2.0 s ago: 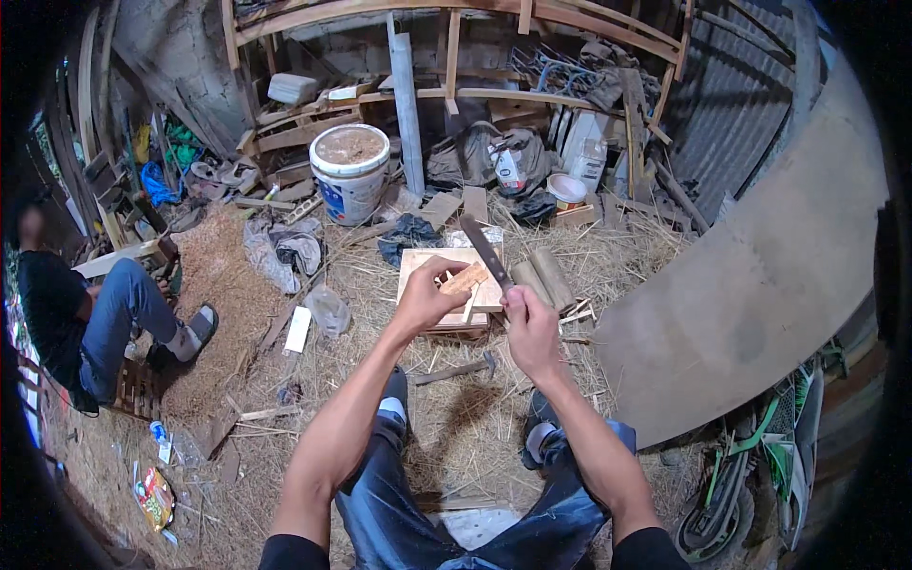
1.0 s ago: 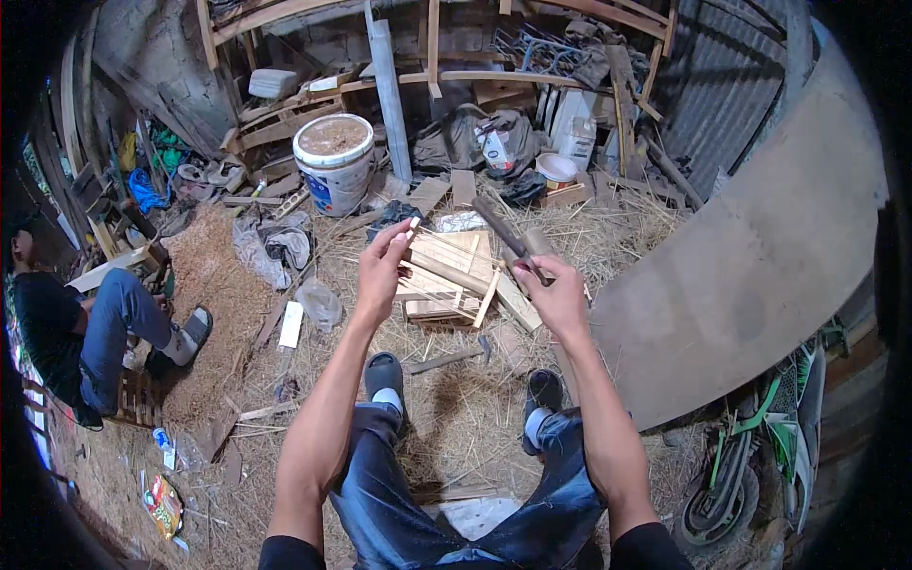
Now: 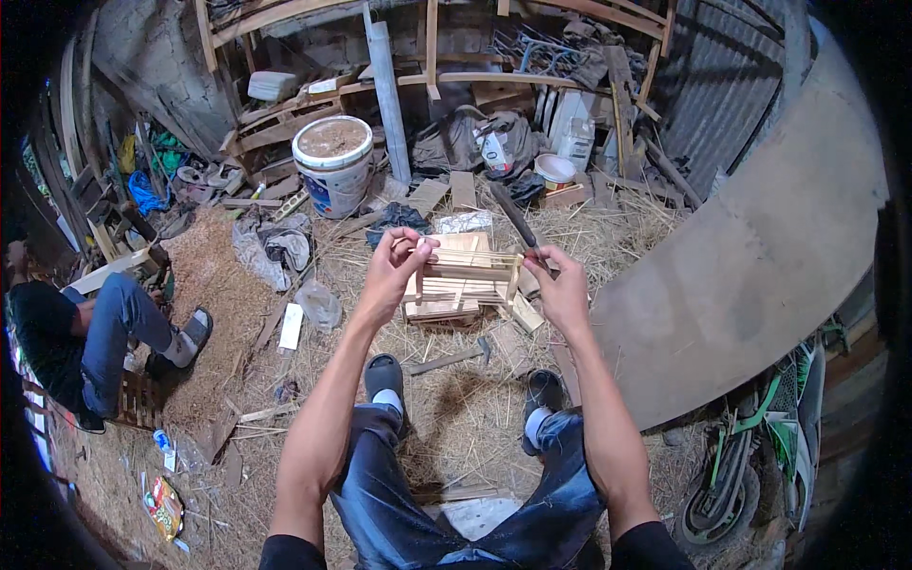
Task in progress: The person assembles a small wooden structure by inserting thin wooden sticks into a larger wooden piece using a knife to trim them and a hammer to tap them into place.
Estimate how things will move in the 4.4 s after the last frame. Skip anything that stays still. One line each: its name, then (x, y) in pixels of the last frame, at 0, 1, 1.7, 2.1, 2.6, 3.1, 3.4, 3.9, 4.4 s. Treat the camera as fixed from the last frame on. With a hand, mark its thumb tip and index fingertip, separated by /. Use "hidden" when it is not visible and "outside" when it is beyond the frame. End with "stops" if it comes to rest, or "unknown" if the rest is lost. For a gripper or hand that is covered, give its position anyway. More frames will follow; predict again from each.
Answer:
kitchen knife with dark handle: (529, 238) (549, 226) (492, 269) (476, 283) (463, 283) stops
small wooden frame with thin rods: (465, 274) (452, 303) (458, 285) (462, 283) (458, 288) (460, 295) (460, 295) (456, 293) (460, 273)
left hand: (426, 247)/(417, 234) (459, 288)/(466, 280) (467, 275)/(454, 259) (462, 281)/(460, 259) (462, 295)/(465, 282) (471, 297)/(474, 279) (471, 299)/(472, 276) (461, 301)/(464, 268) (446, 284)/(457, 244)
right hand: (526, 261)/(530, 256) (549, 244)/(537, 241) (506, 274)/(506, 258) (483, 288)/(476, 265) (470, 296)/(465, 274) (477, 297)/(465, 281) (476, 298)/(466, 281) (466, 294)/(466, 282) (471, 288)/(469, 273)

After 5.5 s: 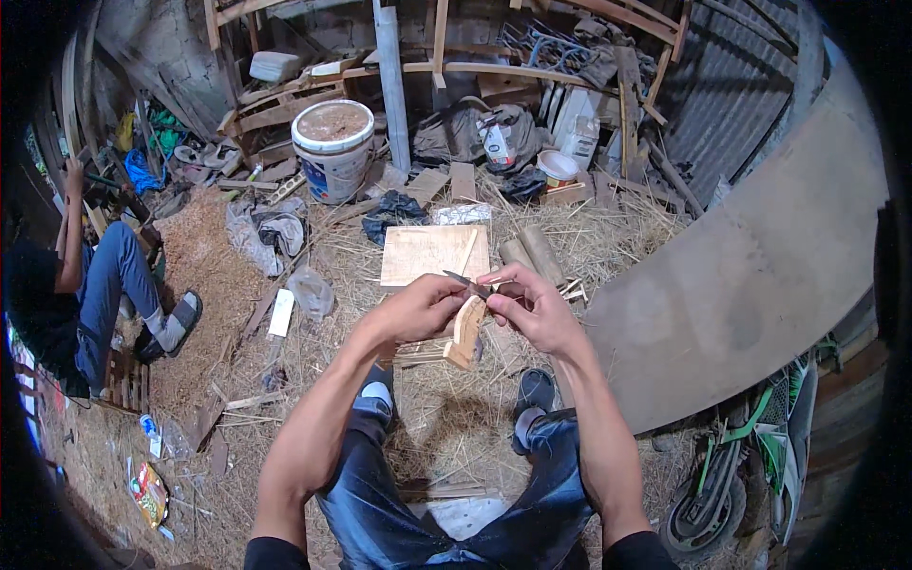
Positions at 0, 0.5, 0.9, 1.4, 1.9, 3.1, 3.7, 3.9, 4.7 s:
kitchen knife with dark handle: (482, 291) (479, 278) (528, 275) (508, 278) (482, 289) (484, 281) (494, 284) (494, 278) (535, 286)
small wooden frame with thin rods: (445, 328) (436, 314) (433, 315) (434, 318) (430, 322) (446, 324) (454, 325) (455, 325) (463, 298)
left hand: (465, 302)/(471, 302) (452, 292)/(456, 288) (454, 299)/(466, 283) (458, 299)/(462, 289) (450, 306)/(460, 293) (466, 291)/(474, 285) (475, 291)/(484, 284) (474, 291)/(478, 286) (467, 273)/(470, 270)
right hand: (490, 301)/(483, 284) (485, 287)/(484, 278) (505, 273)/(504, 270) (499, 283)/(497, 277) (493, 294)/(490, 290) (492, 287)/(488, 277) (497, 289)/(492, 273) (495, 285)/(494, 277) (529, 253)/(511, 254)

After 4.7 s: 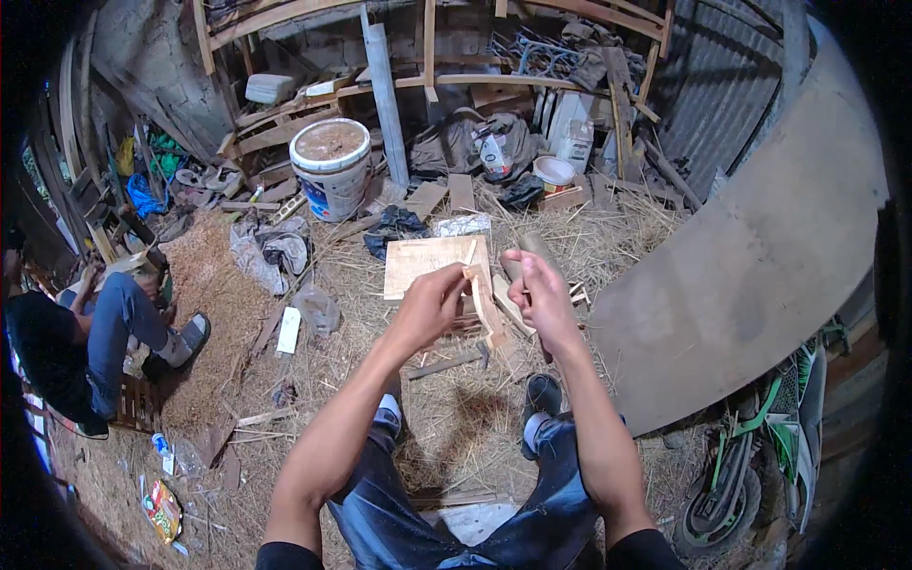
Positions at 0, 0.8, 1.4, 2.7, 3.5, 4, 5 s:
kitchen knife with dark handle: (530, 292) (536, 296) (543, 290) (552, 283) (531, 274) (506, 315) (488, 290)
small wooden frame with thin rods: (460, 308) (483, 291) (475, 284) (478, 268) (473, 272) (404, 307) (407, 257)
left hand: (463, 283)/(465, 280) (471, 282)/(472, 270) (472, 292)/(474, 277) (426, 247)/(433, 244) (420, 246)/(424, 233) (382, 299)/(387, 303) (462, 314)/(446, 307)
right hand: (522, 261)/(505, 262) (513, 270)/(506, 278) (527, 259)/(525, 259) (532, 256)/(526, 236) (520, 257)/(526, 235) (501, 318)/(506, 318) (488, 295)/(493, 295)

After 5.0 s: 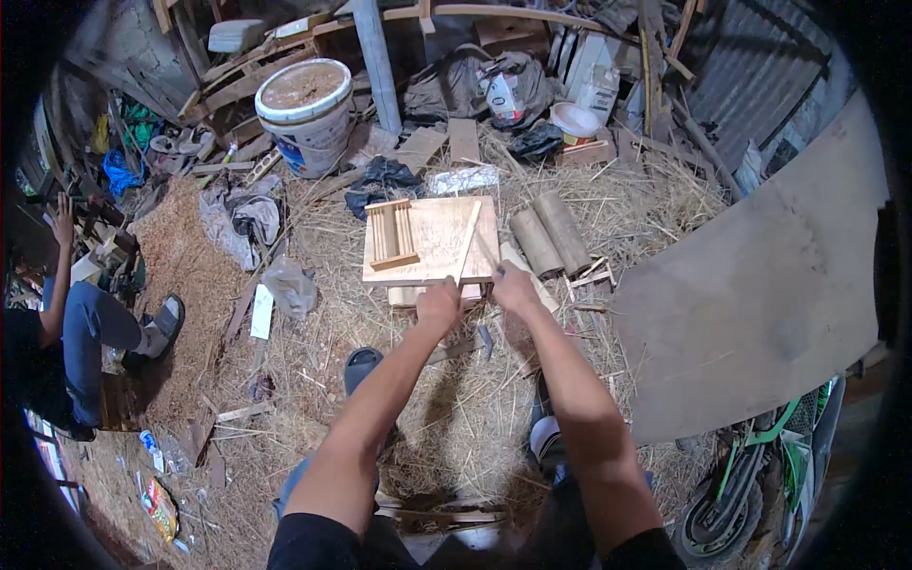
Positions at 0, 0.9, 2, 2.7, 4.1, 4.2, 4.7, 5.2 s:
kitchen knife with dark handle: (494, 266) (500, 263) (548, 259) (542, 256) (441, 283) (451, 273) (451, 220) (455, 220)
thin flat wooden stick: (466, 244) (428, 414) (464, 439) (486, 380) (414, 287) (428, 281) (421, 241) (430, 237)
claw hammer with wooden handle: (455, 351) (455, 351) (455, 351) (455, 351) (455, 351) (445, 353) (509, 342) (488, 228)
left hand: (461, 295)/(442, 286) (433, 254)/(428, 240) (498, 302)/(500, 281) (477, 293)/(473, 274) (432, 255)/(431, 250) (438, 257)/(437, 252) (444, 200)/(441, 195) (449, 203)/(450, 197)
right hand: (494, 273)/(500, 272) (496, 280)/(496, 277) (514, 280)/(513, 266) (527, 272)/(518, 247) (446, 342)/(448, 339) (445, 344)/(451, 344) (491, 336)/(489, 341) (474, 225)/(480, 221)

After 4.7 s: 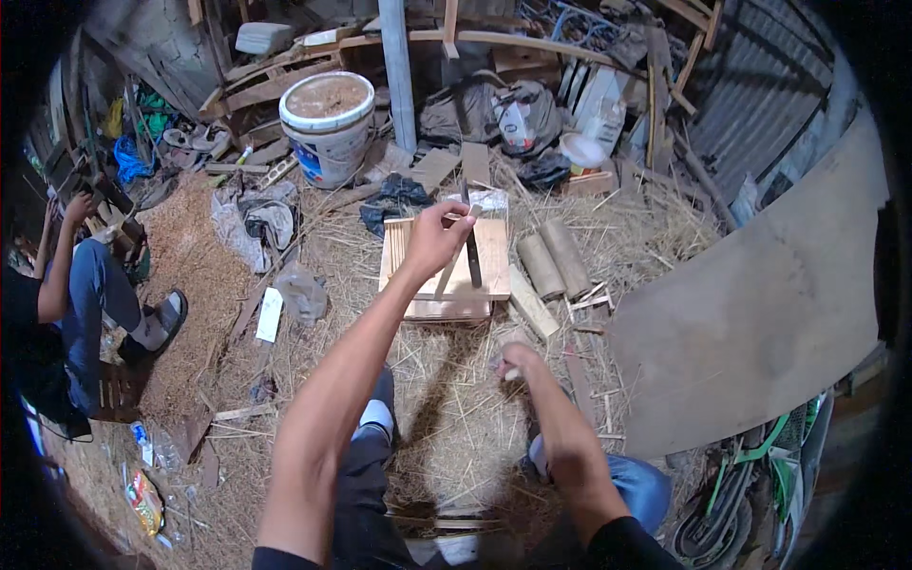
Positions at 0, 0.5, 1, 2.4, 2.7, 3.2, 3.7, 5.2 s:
kitchen knife with dark handle: (470, 241) (471, 241) (480, 234) (459, 212) (464, 230) (459, 229) (459, 235) (476, 244)
thin flat wooden stick: (453, 258) (459, 254) (456, 258) (477, 250) (473, 247) (471, 254) stops
claw hammer with wooden handle: (512, 359) (509, 250) (511, 253) (515, 233) (512, 245) (511, 244) (505, 244) (510, 257)
left hand: (465, 222)/(462, 217) (467, 225)/(468, 220) (462, 222)/(458, 216) (463, 219)/(468, 217) (465, 240)/(469, 232) (458, 238)/(461, 233) (461, 241)/(461, 233) (470, 259)/(467, 256)
right hand: (492, 355)/(490, 359) (489, 247)/(494, 244) (478, 241)/(493, 246) (486, 231)/(498, 227) (482, 237)/(495, 238) (476, 243)/(493, 252) (475, 246)/(489, 245) (484, 253)/(494, 257)

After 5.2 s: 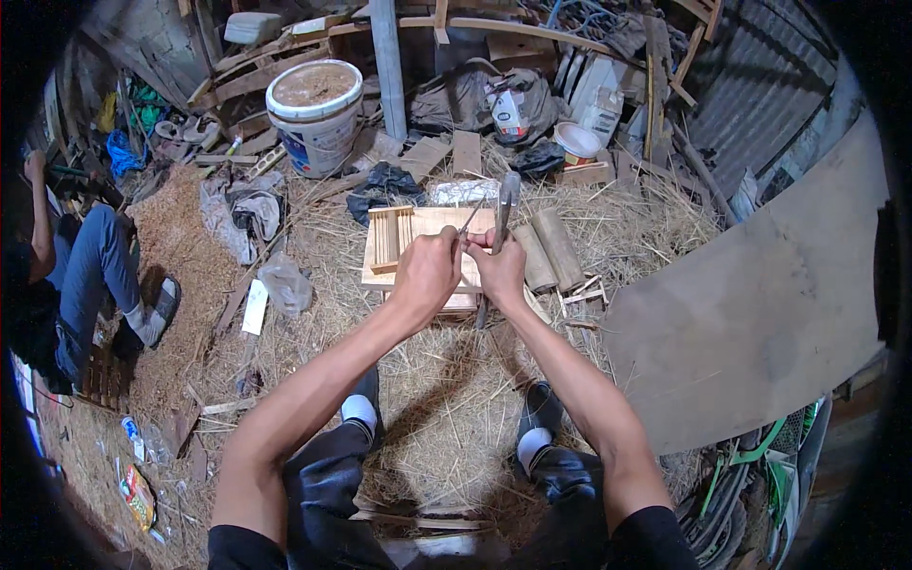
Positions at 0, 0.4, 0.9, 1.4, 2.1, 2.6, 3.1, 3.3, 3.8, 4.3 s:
kitchen knife with dark handle: (462, 232) (477, 234) (467, 230) (459, 230) (446, 233) (434, 245) (427, 244) (405, 226) (443, 238) (511, 277)
thin flat wooden stick: (460, 249) hidden hidden hidden (463, 238) (457, 236) (440, 230) (406, 207) (446, 214) (511, 246)
claw hammer with wooden handle: (497, 247) (558, 236) (515, 238) (503, 232) (510, 246) (501, 263) (497, 260) (478, 277) (474, 341) (474, 341)
left hand: (455, 247)/(452, 245) (469, 245)/(465, 246) (456, 246)/(455, 239) (453, 246)/(450, 240) (454, 236)/(425, 242) (447, 252)/(421, 248) (435, 249)/(412, 248) (402, 234)/(395, 238) (461, 251)/(457, 253) (447, 273)/(424, 235)
right hand: (472, 242)/(482, 246) (537, 197)/(540, 210) (500, 228)/(511, 236) (488, 229)/(498, 232) (492, 237)/(504, 243) (490, 253)/(496, 263) (487, 252)/(493, 260) (471, 282)/(478, 272) (453, 226)/(434, 255) (523, 293)/(502, 307)

